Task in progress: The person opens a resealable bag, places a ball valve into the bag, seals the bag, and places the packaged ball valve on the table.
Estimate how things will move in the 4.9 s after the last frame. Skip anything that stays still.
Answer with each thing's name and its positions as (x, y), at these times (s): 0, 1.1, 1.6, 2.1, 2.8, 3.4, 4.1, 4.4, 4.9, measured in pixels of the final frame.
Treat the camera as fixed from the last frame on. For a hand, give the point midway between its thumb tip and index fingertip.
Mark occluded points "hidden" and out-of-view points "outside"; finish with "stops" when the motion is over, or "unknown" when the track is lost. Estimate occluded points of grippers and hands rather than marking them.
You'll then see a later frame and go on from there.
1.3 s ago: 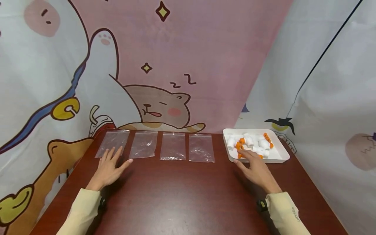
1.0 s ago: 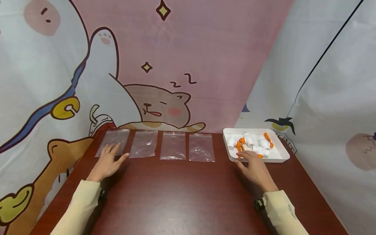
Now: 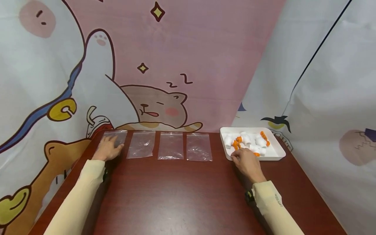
clear resealable plastic bag: (110, 143) (111, 149) (112, 156) stops
left hand: (122, 141) (120, 155) (122, 162) (112, 149) (109, 149) (112, 151) (109, 147) (110, 144) (111, 140)

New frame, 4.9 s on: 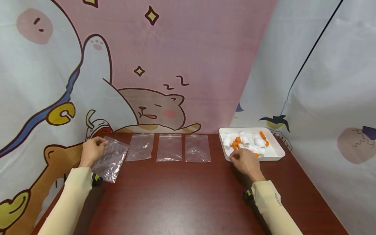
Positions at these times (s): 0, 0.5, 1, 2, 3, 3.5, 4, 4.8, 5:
clear resealable plastic bag: (110, 159) (118, 154) (131, 150) (158, 155) (183, 164) (186, 167) (191, 162) (193, 160) (194, 161)
left hand: (109, 142) (117, 137) (130, 134) (161, 138) (187, 148) (196, 153) (191, 147) (200, 156) (200, 158)
right hand: (235, 158) (235, 158) (235, 158) (235, 159) (214, 147) (202, 158) (203, 157) (199, 159) (199, 162)

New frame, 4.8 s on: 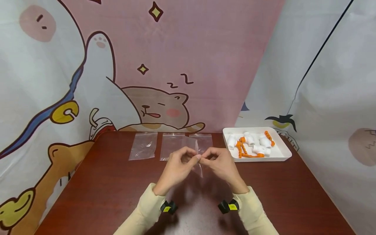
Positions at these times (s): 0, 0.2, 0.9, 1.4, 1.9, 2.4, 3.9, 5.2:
left hand: (204, 157) (204, 158) (201, 157) (200, 159) (196, 163) (190, 163) (192, 157) (193, 156)
right hand: (204, 160) (203, 162) (202, 160) (202, 159) (206, 159) (214, 157) (212, 159) (214, 160)

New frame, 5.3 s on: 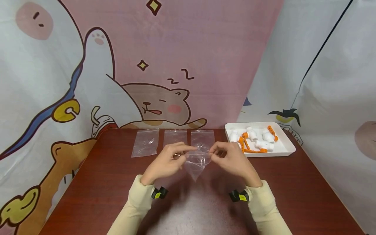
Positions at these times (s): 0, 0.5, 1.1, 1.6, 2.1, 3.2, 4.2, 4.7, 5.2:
clear resealable plastic bag: (197, 163) (196, 163) (188, 160) (187, 159) stops
white ball valve with orange handle: (262, 147) (262, 147) (262, 147) (262, 147) (262, 147) (259, 147) (260, 144) (257, 139) (246, 138)
left hand: (196, 153) (196, 151) (191, 145) stops
right hand: (215, 157) (211, 155) (221, 144) (239, 137) (255, 139) (263, 144) (266, 141) (265, 135) (254, 132)

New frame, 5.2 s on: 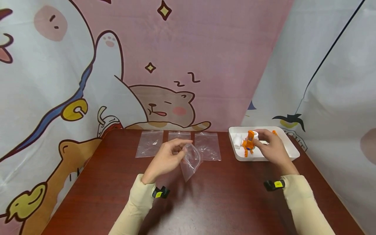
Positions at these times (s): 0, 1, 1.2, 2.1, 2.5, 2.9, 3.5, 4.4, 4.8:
clear resealable plastic bag: (190, 161) (192, 162) (193, 163) (192, 167) (192, 167) (197, 164) (197, 166) (193, 167) (200, 166)
white ball valve with orange handle: (251, 140) (219, 148) (213, 150) (201, 158) (200, 157) (200, 158) (196, 168) (192, 170) (202, 168)
right hand: (258, 136) (221, 142) (214, 146) (203, 153) (203, 151) (203, 152) (203, 156) (205, 166) (212, 159)

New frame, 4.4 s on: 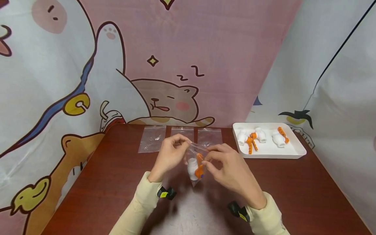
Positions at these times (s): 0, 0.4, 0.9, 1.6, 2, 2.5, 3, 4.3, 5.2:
clear resealable plastic bag: (196, 164) (204, 164) (205, 164) (209, 163) (207, 161) (207, 160) (204, 162) (200, 167) (203, 167)
white ball valve with orange handle: (195, 168) (205, 167) (203, 170) (208, 169) (203, 166) (204, 165) (200, 166) (200, 171) (201, 172)
left hand: (195, 144) (196, 148) (195, 151) (198, 159) (198, 151) (197, 147) (200, 149) (210, 154) (208, 156)
right hand: (208, 164) (216, 157) (221, 155) (228, 153) (227, 151) (226, 150) (225, 150) (210, 157) (214, 157)

